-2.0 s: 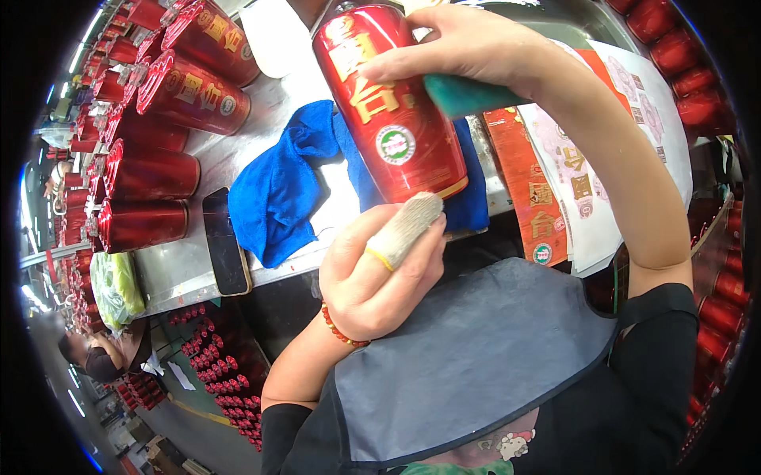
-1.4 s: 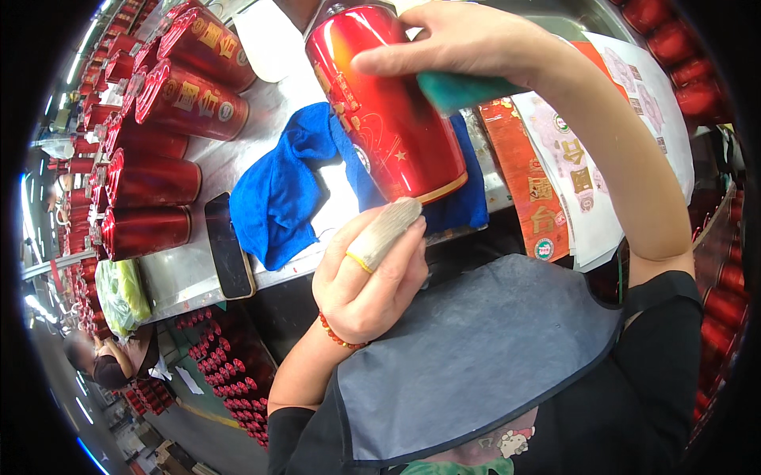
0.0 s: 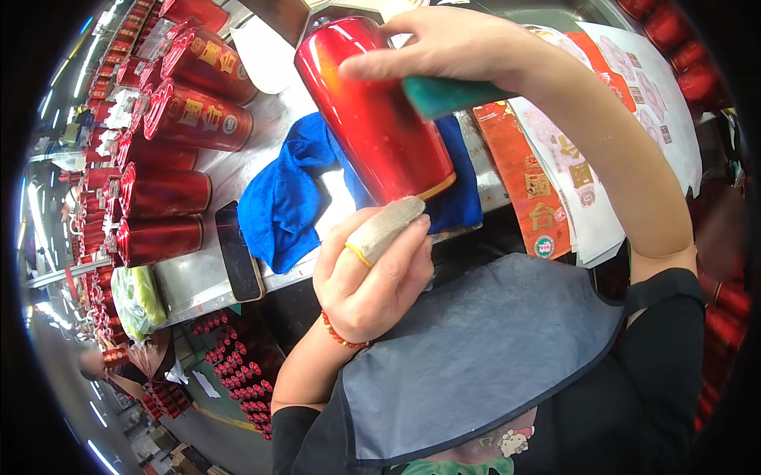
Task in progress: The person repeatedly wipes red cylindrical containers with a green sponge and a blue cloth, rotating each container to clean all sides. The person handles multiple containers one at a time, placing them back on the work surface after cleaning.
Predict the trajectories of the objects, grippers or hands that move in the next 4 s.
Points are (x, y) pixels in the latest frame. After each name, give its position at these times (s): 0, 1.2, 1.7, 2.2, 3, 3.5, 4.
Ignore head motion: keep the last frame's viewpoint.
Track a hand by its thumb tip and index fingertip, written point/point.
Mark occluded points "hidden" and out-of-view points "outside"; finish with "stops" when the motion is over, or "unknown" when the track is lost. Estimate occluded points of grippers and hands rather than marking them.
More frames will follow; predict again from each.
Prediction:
flat green scraper pad: (449, 95) (505, 226) (465, 119) (451, 128) (474, 106) (488, 100) (479, 87)
left hand: (409, 237)/(416, 211) (411, 202)/(362, 144) (400, 244)/(424, 227) (398, 246)/(417, 227) (413, 245)/(416, 226) (416, 200)/(389, 150) (441, 240)/(458, 220)
right hand: (349, 92)/(382, 59) (426, 194)/(432, 124) (366, 119)/(376, 92) (361, 129)/(374, 86) (388, 91)/(391, 88) (400, 68)/(406, 70) (397, 57)/(398, 74)

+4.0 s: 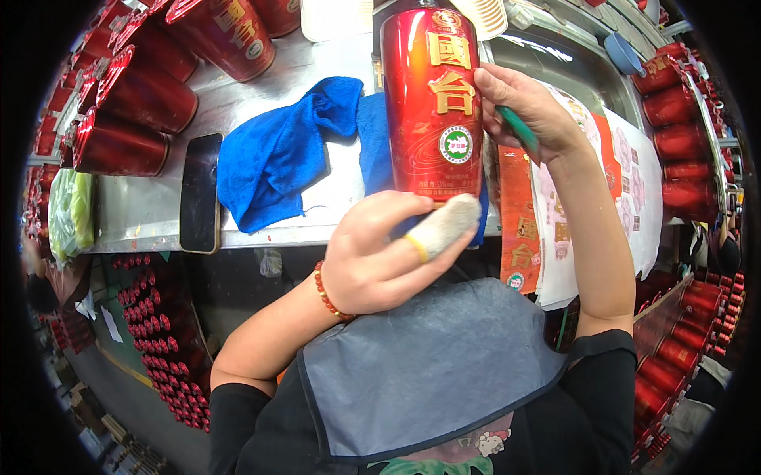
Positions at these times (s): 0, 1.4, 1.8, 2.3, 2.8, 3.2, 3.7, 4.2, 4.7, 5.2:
red bottle with gold lettering: (433, 104) (430, 110) (437, 99) (420, 113) (393, 115) (440, 106) (398, 112) (435, 114) stops
flat green scraper pad: (518, 128) (520, 173) (524, 177) (643, 187) (636, 187) (606, 138) (608, 108) (623, 197) (526, 155) (516, 122)
clear decal with gold square emblem: hidden hidden hidden (626, 157) (606, 153) (599, 152) (582, 148) (535, 140) (440, 133) (445, 129)
left hand: (432, 248)/(464, 235) (405, 245)/(426, 233) (447, 240)/(481, 218) (415, 203)/(376, 106) (395, 210)/(363, 128) (424, 206)/(380, 107) (409, 195)/(368, 99) (449, 212)/(386, 84) (453, 234)/(389, 78) (426, 134)/(382, 87)
right hand: (470, 69)/(447, 81) (478, 105)/(453, 107) (491, 115)/(465, 113) (639, 141)/(627, 144) (623, 157)/(628, 150) (595, 124)/(596, 109) (598, 79)/(596, 76) (598, 139)/(595, 127) (476, 94)/(470, 81) (479, 54)/(476, 35)

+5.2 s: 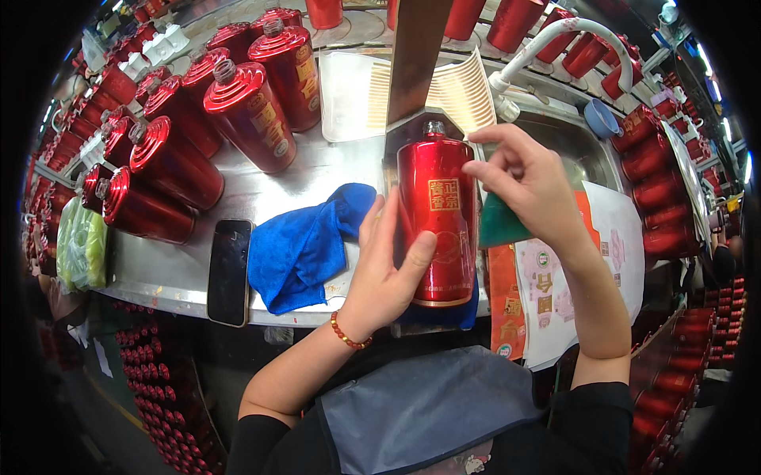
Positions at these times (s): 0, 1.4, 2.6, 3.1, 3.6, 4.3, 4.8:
flat green scraper pad: (502, 223) (499, 275) (501, 275) (500, 281) stops
left hand: (430, 240)/(393, 191) (428, 195)/(403, 161) (424, 231)/(414, 199) (427, 231)/(424, 200) (427, 236)/(415, 200) stops
right hand: (474, 166)/(472, 146) (466, 232)/(456, 194) (467, 236)/(448, 201) (464, 246)/(448, 201) stops

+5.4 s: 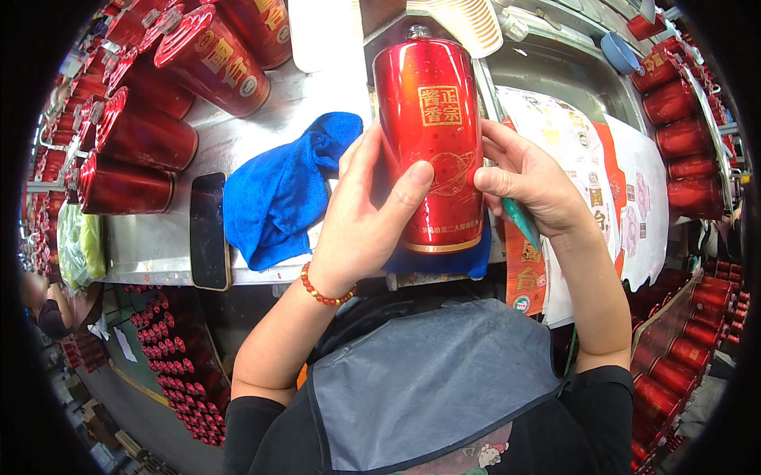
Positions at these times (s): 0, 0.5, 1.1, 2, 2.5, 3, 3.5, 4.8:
red bottle with gold lettering: (430, 145) (430, 144) (429, 149) (426, 143) (431, 143) (441, 143) (444, 139) (447, 135)
flat green scraper pad: (521, 222) (520, 222) (478, 137) (502, 159) (521, 204) (478, 276) (477, 263) (436, 251)
clear decal with gold square emblem: (445, 154) (445, 153) (443, 176) (435, 155) (445, 149) (462, 147) (473, 145) (478, 144)
left hand: (428, 170)/(397, 126) (424, 168)/(396, 126) (425, 180)/(391, 123) (415, 201)/(384, 121) (445, 235)/(381, 107) (452, 234)/(382, 110) (461, 229)/(393, 110) (455, 231)/(398, 122)
right hand: (472, 176)/(453, 123) (471, 176)/(451, 123) (471, 147)/(452, 99) (511, 153)/(502, 125) (528, 214)/(518, 183) (506, 275)/(484, 249) (493, 265)/(462, 240) (480, 244)/(430, 227)

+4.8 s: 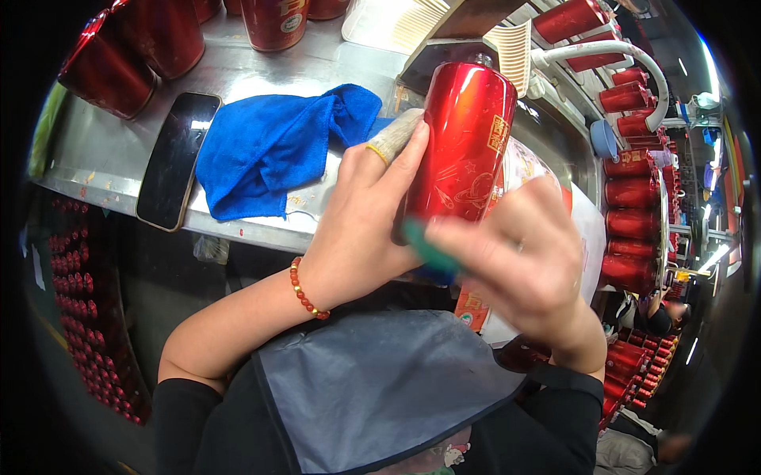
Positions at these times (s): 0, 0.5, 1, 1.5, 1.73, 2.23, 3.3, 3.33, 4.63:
red bottle with gold lettering: (461, 152) (451, 154) (447, 152) (448, 152) (449, 153) (447, 158) (443, 154) (442, 153) (452, 154)
flat green scraper pad: (430, 249) (554, 131) (460, 262) (542, 125) (527, 123) (521, 129) (534, 177) (527, 182) (507, 178)
clear decal with gold square emblem: (485, 170) (467, 166) (450, 158) (454, 158) (459, 167) (459, 174) (438, 163) (437, 163) hidden
left hand: (430, 238)/(428, 123) (423, 239)/(414, 116) (409, 237)/(407, 117) (413, 236)/(410, 116) (415, 242)/(410, 124) (420, 247)/(408, 125) (420, 244)/(452, 126) (421, 242)/(446, 123) (399, 280)/(420, 268)
right hand: (466, 255)/(440, 226) (547, 146)/(548, 117) (476, 263)/(463, 244) (533, 132)/(538, 108) (510, 154)/(507, 125) (504, 165)/(508, 139) (532, 177)/(537, 162) (527, 181)/(533, 161) (498, 134)/(448, 107)

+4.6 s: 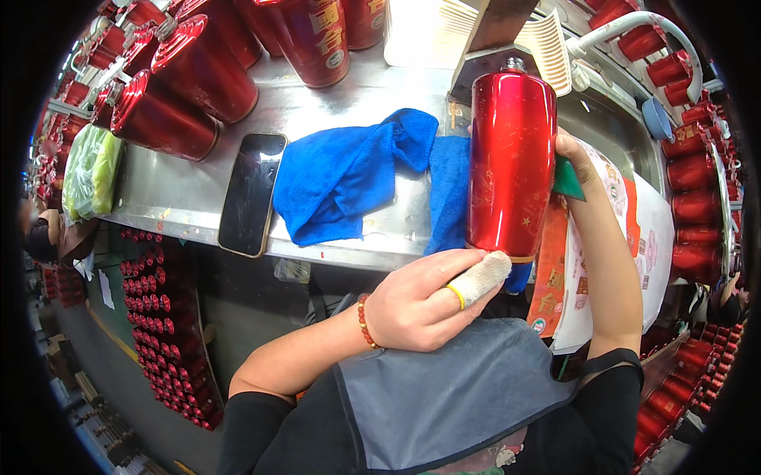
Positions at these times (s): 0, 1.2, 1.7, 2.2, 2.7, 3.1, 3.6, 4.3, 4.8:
red bottle with gold lettering: (511, 164) (501, 162) (496, 160) (499, 162) (497, 160) (502, 161) (502, 162) (494, 158) (501, 161)
flat green scraper pad: (567, 179) (554, 172) (543, 177) (534, 173) (520, 174) (547, 162) (551, 162) (564, 167) (538, 171)
clear decal with gold square emblem: hidden hidden hidden (499, 174) (481, 166) (481, 167) (470, 166) hidden hidden
left hand: (473, 290)/(490, 277) (453, 279)/(478, 271) (449, 278)/(475, 269) (450, 276)/(479, 268) (452, 275)/(482, 268) (448, 275)/(478, 267) (454, 278)/(481, 271) (450, 249)/(467, 233) (452, 273)/(485, 268)
right hand: (551, 137)/(502, 115) (514, 130)/(491, 112) (500, 133)/(495, 104) (499, 131)/(494, 109) (491, 127)/(486, 104) (525, 128)/(488, 112) (521, 135)/(487, 108) (549, 118)/(505, 118) (504, 125)/(492, 102)

